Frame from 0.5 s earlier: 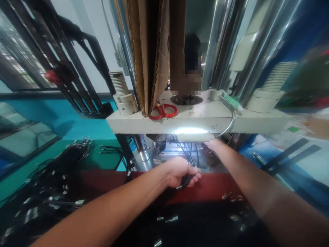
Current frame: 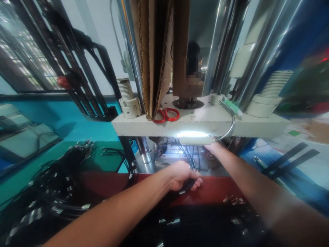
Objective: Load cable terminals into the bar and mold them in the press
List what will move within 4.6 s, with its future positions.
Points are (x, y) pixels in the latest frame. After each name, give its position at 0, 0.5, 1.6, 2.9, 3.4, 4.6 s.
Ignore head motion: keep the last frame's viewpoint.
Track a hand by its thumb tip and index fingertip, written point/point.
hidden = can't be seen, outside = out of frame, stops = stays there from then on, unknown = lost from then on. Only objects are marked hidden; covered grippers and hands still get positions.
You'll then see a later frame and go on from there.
bunch of black cables: (190, 170) (190, 175) (190, 177) stops
left hand: (202, 176)/(203, 181) (180, 157)/(182, 159) (179, 147)/(182, 143) (175, 145)/(174, 140) (177, 147)/(180, 142) (194, 148)/(191, 143)

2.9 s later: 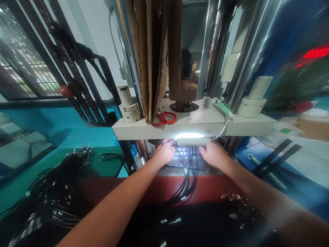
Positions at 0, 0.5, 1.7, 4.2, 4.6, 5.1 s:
metal terminal bar: (186, 149) (187, 149) hidden (179, 146) stops
left hand: (174, 148)/(172, 142) (176, 149)/(178, 144) (192, 149)/(190, 145) (179, 190)/(187, 172) (180, 194)/(190, 177) unknown
right hand: (200, 147)/(200, 145) (197, 146)/(199, 146) (199, 149)/(196, 148) (189, 147)/(191, 145) (189, 147)/(190, 143) (188, 145)/(189, 142)

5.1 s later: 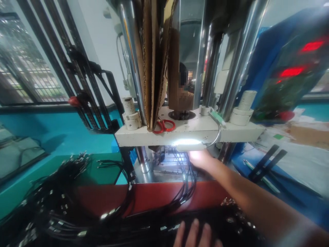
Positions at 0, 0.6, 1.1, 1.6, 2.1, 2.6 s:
right hand: (186, 151)/(187, 148) (179, 152)/(182, 151) (174, 152)/(177, 148) (170, 153)/(175, 147) (165, 155)/(173, 147) (186, 154)/(187, 150)

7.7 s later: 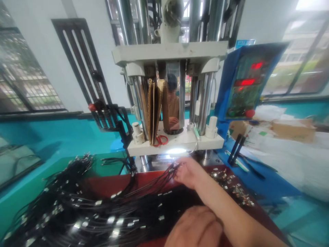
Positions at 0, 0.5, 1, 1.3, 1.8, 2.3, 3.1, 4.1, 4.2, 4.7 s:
bunch of black cables: (171, 172) (164, 169) (167, 181) stops
left hand: (211, 233)/(225, 223) (158, 185)/(161, 177) (158, 181)/(162, 171) (157, 232)/(167, 183) (142, 228)/(154, 219) (157, 226)/(161, 219) (155, 239)/(160, 226) (154, 232)/(158, 213) (152, 238)/(159, 218) (155, 228)/(157, 221)
right hand: (176, 162)/(175, 162) (183, 180)/(183, 174) (197, 232)/(196, 242) (189, 196)/(179, 196) (183, 194)/(182, 200) (187, 211)/(188, 212) (189, 217)/(185, 214) (181, 201)/(182, 204) (183, 203)/(181, 205) (186, 204)/(185, 206)

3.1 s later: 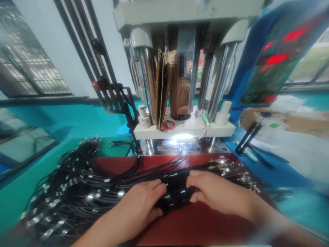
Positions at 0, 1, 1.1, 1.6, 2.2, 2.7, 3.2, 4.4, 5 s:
bunch of black cables with metal terminals: hidden hidden hidden hidden (172, 173) (174, 173) (173, 173) (179, 178) (175, 168)
left hand: (160, 212)/(166, 202) (160, 206)/(164, 191) (158, 211)/(164, 195) (160, 203)/(163, 197) (166, 176)/(164, 185) (167, 179)/(164, 186) (166, 176)/(163, 185) (158, 213)/(170, 194) (160, 183)/(163, 185)
right hand: (193, 197)/(190, 194) (187, 182)/(187, 185) (188, 183)/(185, 185) (191, 185)/(190, 187) (191, 170)/(187, 170) (187, 168)/(186, 171) (185, 175)/(188, 177) (201, 198)/(193, 193) (219, 161)/(214, 159)

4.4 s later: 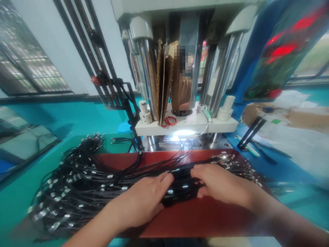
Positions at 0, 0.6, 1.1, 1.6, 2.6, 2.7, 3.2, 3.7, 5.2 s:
bunch of black cables with metal terminals: (181, 173) (177, 163) (216, 173) (216, 167) (216, 170) (214, 165) (213, 168) (216, 167) (208, 161)
left hand: (161, 207)/(173, 189) (162, 178)/(166, 180) (238, 177)/(234, 183) (220, 165)/(225, 178) (226, 171)/(228, 174) (224, 170)/(225, 171) (224, 168)/(219, 169) (221, 167)/(214, 164) (204, 157)/(200, 160)
right hand: (203, 192)/(195, 187) (221, 156)/(216, 154) (235, 154)/(222, 138) unknown

